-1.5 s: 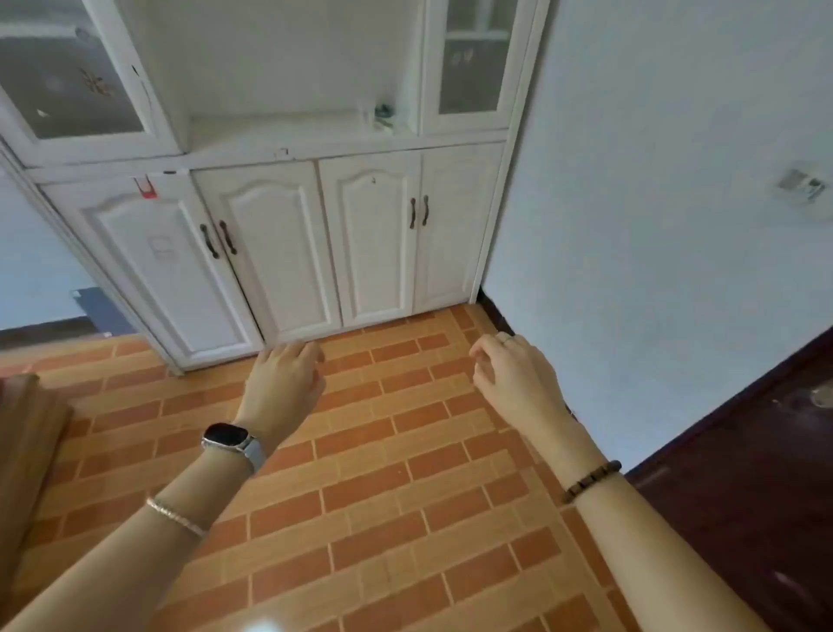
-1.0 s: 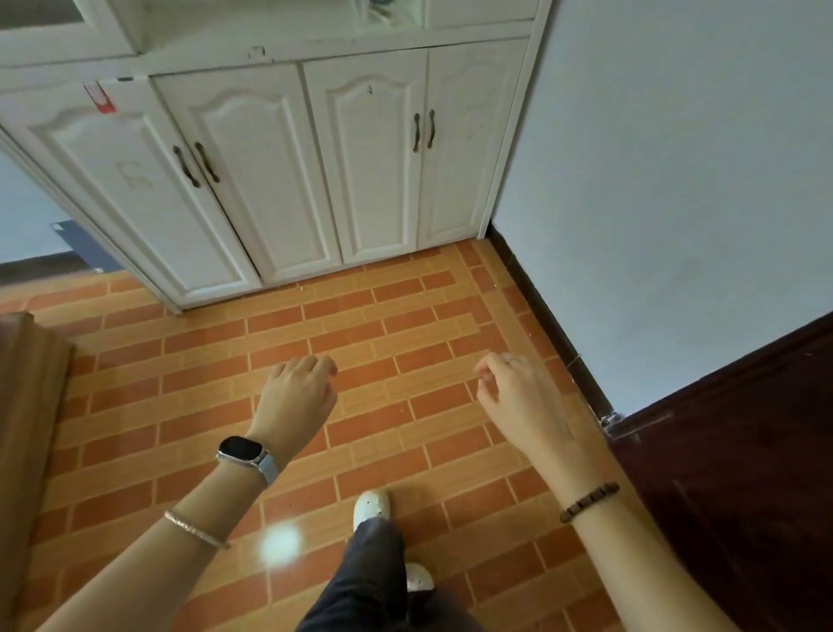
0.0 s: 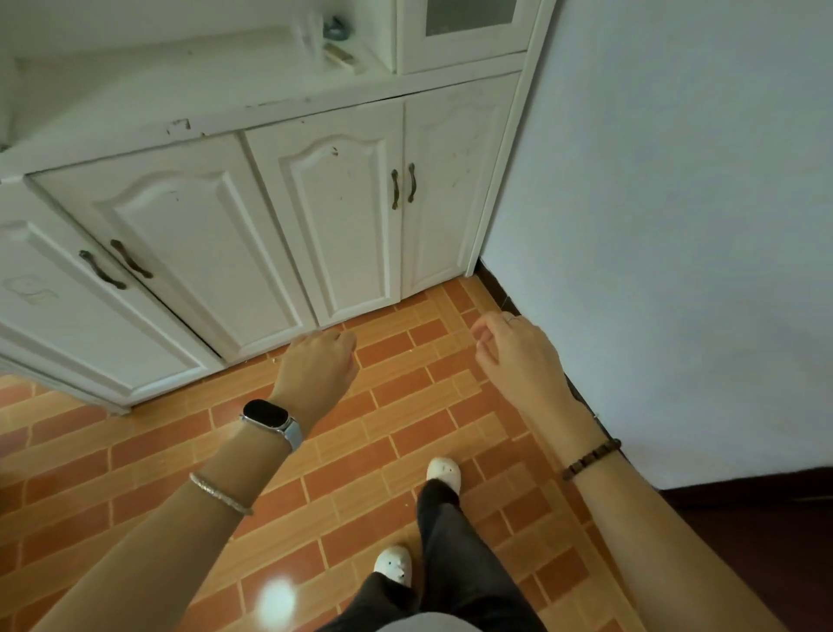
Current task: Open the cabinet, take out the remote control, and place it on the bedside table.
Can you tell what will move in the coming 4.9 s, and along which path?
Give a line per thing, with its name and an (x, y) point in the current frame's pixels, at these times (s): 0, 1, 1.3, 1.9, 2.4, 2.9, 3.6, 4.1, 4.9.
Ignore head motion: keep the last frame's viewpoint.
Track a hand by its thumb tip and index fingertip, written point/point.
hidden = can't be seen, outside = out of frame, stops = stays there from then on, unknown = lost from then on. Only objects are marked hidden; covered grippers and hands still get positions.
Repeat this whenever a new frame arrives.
white-framed glass cabinet door: (466, 26) (466, 26) (466, 26) (466, 26) outside outside outside outside outside
left hand: (347, 354)/(346, 352) (391, 106)/(391, 104) outside outside outside outside outside outside outside
right hand: (480, 343)/(477, 330) (484, 139)/(480, 133) (477, 24)/(473, 19) outside outside outside outside outside outside

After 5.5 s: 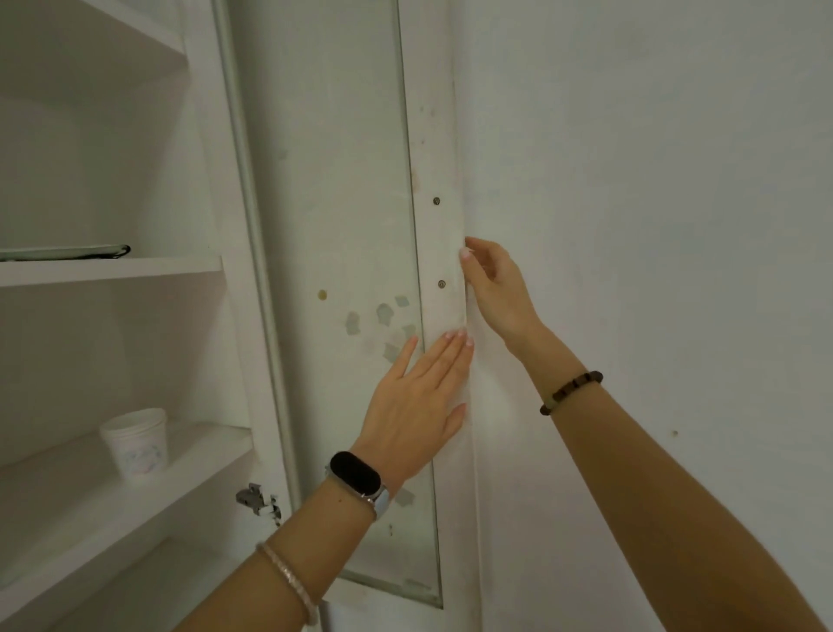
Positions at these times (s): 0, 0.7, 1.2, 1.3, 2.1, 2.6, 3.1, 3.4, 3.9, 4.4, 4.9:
white-framed glass cabinet door: (354, 280) (342, 487) (342, 487) (342, 487) (342, 487) (342, 487) (342, 487) (342, 487) (342, 487) hidden hidden
left hand: (462, 398)/(462, 340) (118, 596)/(116, 583) outside outside outside outside outside outside unknown
right hand: (462, 252)/(461, 246) (243, 495)/(242, 470) outside/(183, 606) outside/(191, 611) outside outside outside outside outside unknown

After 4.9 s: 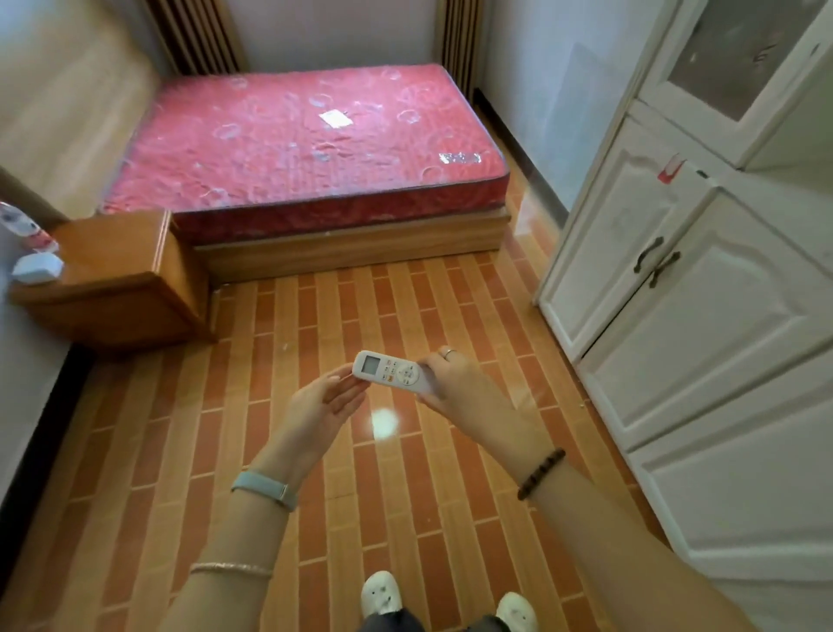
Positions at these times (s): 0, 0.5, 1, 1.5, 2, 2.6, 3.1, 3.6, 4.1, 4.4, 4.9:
white remote control with display: (394, 373) (238, 325) (168, 255) (119, 203) (94, 152) (87, 130) (74, 146) (78, 181) (96, 225) stops
left hand: (338, 379)/(357, 369) (171, 343)/(191, 329) (111, 266)/(125, 254) (66, 206)/(78, 198) (39, 145)/(53, 144) (43, 123)/(53, 124) (31, 134)/(40, 137) (44, 174)/(46, 178) (86, 218)/(86, 220) (90, 217)/(90, 218) (86, 214)/(85, 212)
right hand: (417, 394)/(421, 364) (254, 332)/(247, 304) (186, 249)/(175, 232) (130, 194)/(121, 180) (103, 142)/(94, 129) (95, 115)/(83, 106) (79, 132)/(72, 126) (79, 169)/(75, 164) (93, 214)/(95, 210) stops

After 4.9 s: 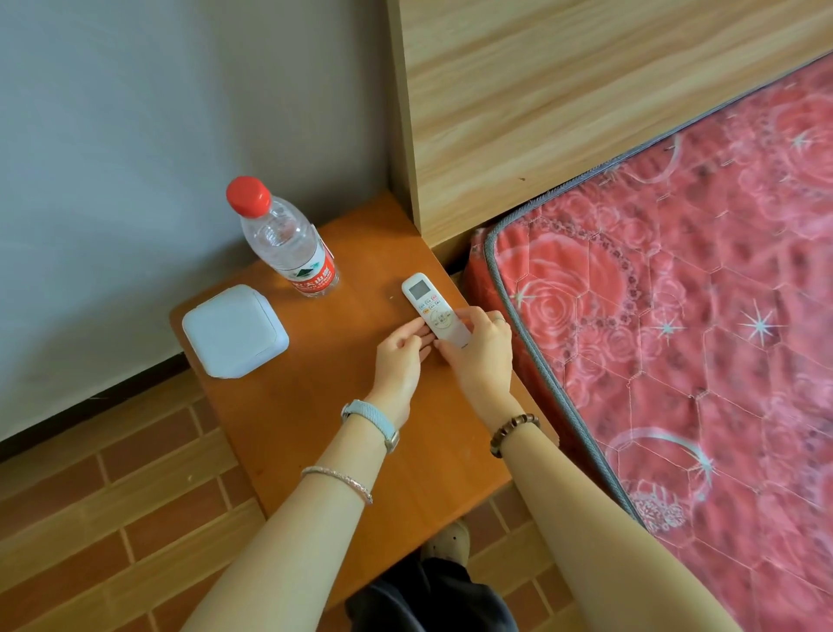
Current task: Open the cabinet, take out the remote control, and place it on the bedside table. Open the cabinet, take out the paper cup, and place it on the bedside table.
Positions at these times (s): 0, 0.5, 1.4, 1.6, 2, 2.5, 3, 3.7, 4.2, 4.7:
left hand: (414, 340)/(428, 316) (418, 344)/(424, 324) outside/(399, 618) outside unknown
right hand: (440, 337)/(455, 313) (459, 333)/(477, 307) outside outside unknown

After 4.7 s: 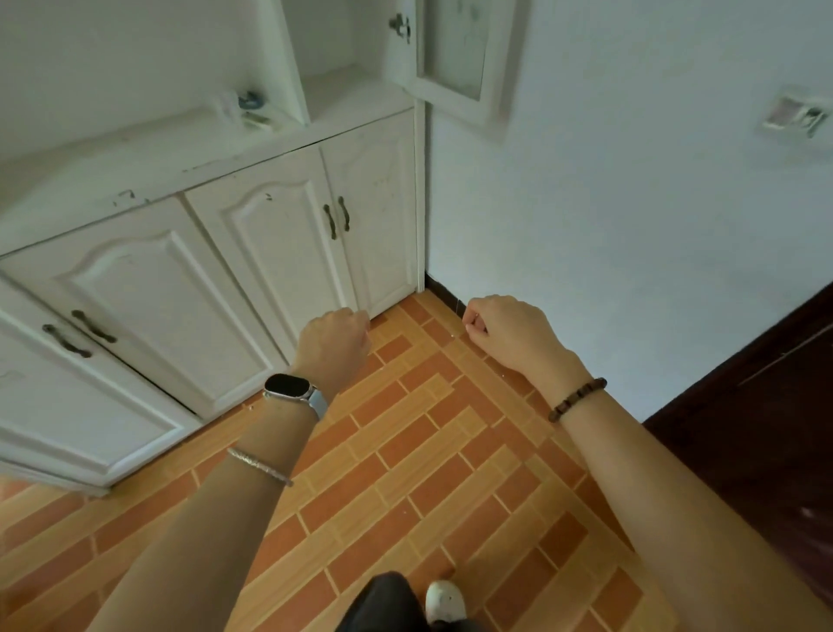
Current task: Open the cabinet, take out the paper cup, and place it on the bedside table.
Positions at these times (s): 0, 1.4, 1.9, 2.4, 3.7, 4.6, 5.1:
stack of white paper cups: hidden outside outside outside outside outside (318, 89)
left hand: (362, 323)/(361, 326) (340, 133)/(339, 140) (337, 52)/(337, 57) outside outside outside (350, 105)/(328, 84)
right hand: (473, 320)/(467, 322) (410, 130)/(407, 133) (398, 70)/(394, 73) outside outside outside (333, 74)/(322, 41)

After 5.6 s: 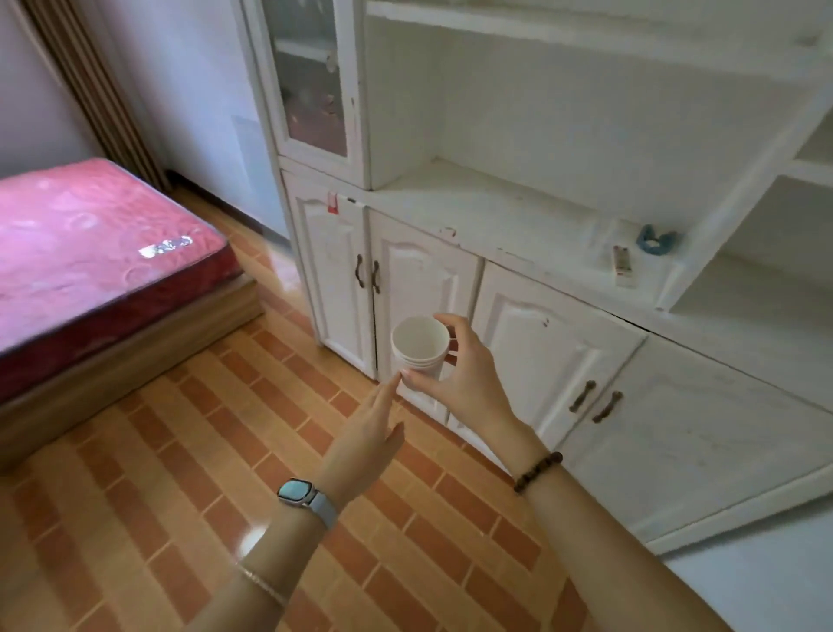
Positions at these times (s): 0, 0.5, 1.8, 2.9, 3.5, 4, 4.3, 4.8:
stack of white paper cups: (420, 351) (52, 396) outside outside outside outside outside outside
left hand: (406, 421)/(401, 364) (55, 494)/(26, 428) outside outside outside outside outside outside
right hand: (402, 372)/(431, 321) (5, 441)/(43, 360) outside outside outside outside outside outside

